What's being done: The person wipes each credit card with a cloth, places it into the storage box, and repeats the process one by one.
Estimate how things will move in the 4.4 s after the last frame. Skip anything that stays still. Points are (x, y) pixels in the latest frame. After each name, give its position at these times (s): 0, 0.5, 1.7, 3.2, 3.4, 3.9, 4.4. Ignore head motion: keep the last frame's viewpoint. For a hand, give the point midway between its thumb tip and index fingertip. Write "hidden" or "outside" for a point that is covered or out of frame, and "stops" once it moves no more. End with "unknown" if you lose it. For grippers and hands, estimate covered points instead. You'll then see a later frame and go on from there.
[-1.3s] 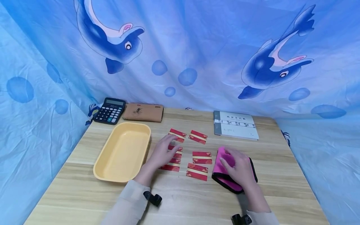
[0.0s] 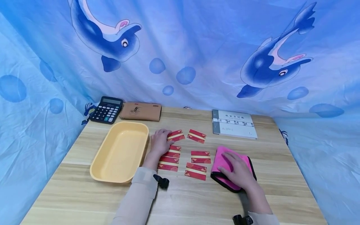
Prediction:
red card with gold stripe: (175, 136) (175, 136) (183, 132) (189, 138) (189, 138) (190, 137) (183, 140)
pink cloth with black trim: (233, 169) (232, 169) (233, 158) (204, 147) (205, 147) (216, 142) (211, 147)
left hand: (170, 136) (169, 135) (173, 133) (187, 135) (188, 136) (178, 133) (182, 133)
right hand: (218, 161) (218, 162) (227, 153) (189, 147) (190, 147) (211, 137) (207, 142)

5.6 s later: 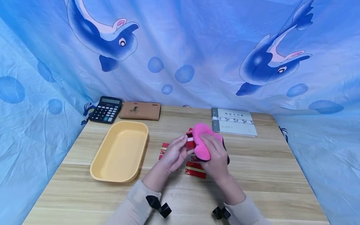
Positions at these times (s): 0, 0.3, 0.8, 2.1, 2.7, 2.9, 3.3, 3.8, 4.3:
red card with gold stripe: (191, 141) hidden hidden (182, 130) (154, 122) (138, 119) (128, 125) (128, 130) (129, 134)
pink cloth with black trim: (206, 142) (202, 147) (203, 147) (219, 147) (236, 149) (240, 149) (244, 149) (243, 150) (241, 150)
left hand: (188, 135) (186, 134) (185, 135) (172, 129) (139, 119) (123, 117) (113, 122) (114, 130) (117, 132)
right hand: (195, 143) (186, 149) (187, 149) (215, 142) (233, 145) (237, 145) (241, 146) (240, 147) (237, 148)

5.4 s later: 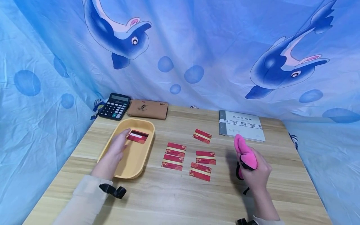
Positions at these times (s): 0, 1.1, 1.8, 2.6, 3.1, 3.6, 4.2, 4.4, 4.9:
pink cloth with black trim: (245, 155) (250, 158) (254, 159) (257, 160) (253, 159) (249, 158) (240, 154) (230, 151) (213, 144)
left hand: (126, 130) (174, 126) (195, 133) (196, 135) (194, 133) (194, 129) (194, 130) (193, 131) (201, 135)
right hand: (241, 152) (247, 155) (250, 156) (252, 156) (249, 157) (244, 155) (235, 150) (226, 149) (208, 146)

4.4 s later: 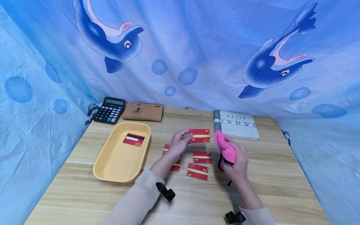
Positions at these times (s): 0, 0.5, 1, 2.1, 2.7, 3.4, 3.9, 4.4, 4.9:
red card with gold stripe: (199, 136) (200, 138) hidden (200, 136) (200, 136) (195, 134) (187, 134) (187, 133) (194, 136)
pink cloth with black trim: (226, 150) (209, 144) (206, 143) (213, 140) (212, 140) (218, 140) stops
left hand: (189, 132) (197, 135) (197, 134) (196, 133) (195, 133) (181, 129) (187, 135) (186, 127) (185, 127)
right hand: (222, 148) (204, 145) (200, 141) (206, 136) (204, 136) (211, 135) stops

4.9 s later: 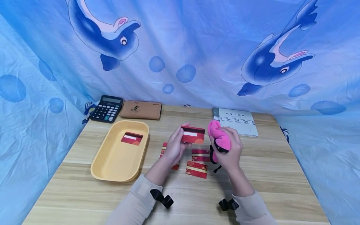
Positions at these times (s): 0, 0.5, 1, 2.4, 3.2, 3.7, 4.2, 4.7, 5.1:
red card with gold stripe: (192, 135) (195, 133) (198, 134) (194, 136) (169, 132) (146, 127) (131, 129) (130, 135) (133, 137)
pink cloth with black trim: (219, 139) (214, 139) (204, 142) (217, 141) (226, 149) (234, 149) (235, 148) (238, 148) (239, 147)
left hand: (183, 125) (186, 129) (191, 131) (182, 131) (156, 129) (132, 125) (117, 127) (119, 133) (122, 134)
right hand: (213, 134) (207, 136) (196, 139) (212, 136) (220, 143) (229, 144) (230, 143) (232, 142) (233, 143)

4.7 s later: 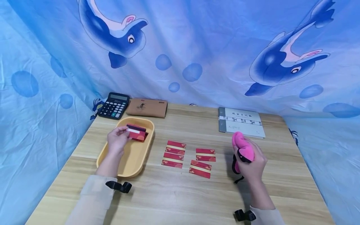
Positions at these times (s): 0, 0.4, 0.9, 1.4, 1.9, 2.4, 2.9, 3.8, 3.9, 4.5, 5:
red card with gold stripe: (175, 148) (175, 148) (175, 148) (175, 148) (175, 148) (176, 150) (176, 145) (173, 144) (174, 144) (177, 138) (183, 136)
pink cloth with black trim: (243, 149) (244, 149) (244, 149) (244, 149) (244, 150) (243, 150) (245, 151) (243, 150) (242, 150) (241, 150) (235, 147)
left hand: (124, 130) (128, 131) (125, 128) (151, 127) (177, 141) (174, 147) (173, 144) (170, 144) (169, 142) (169, 136) (175, 132)
right hand: (238, 144) (239, 144) (239, 144) (239, 144) (239, 145) (239, 148) (241, 149) (239, 148) (238, 148) (237, 147) (228, 143)

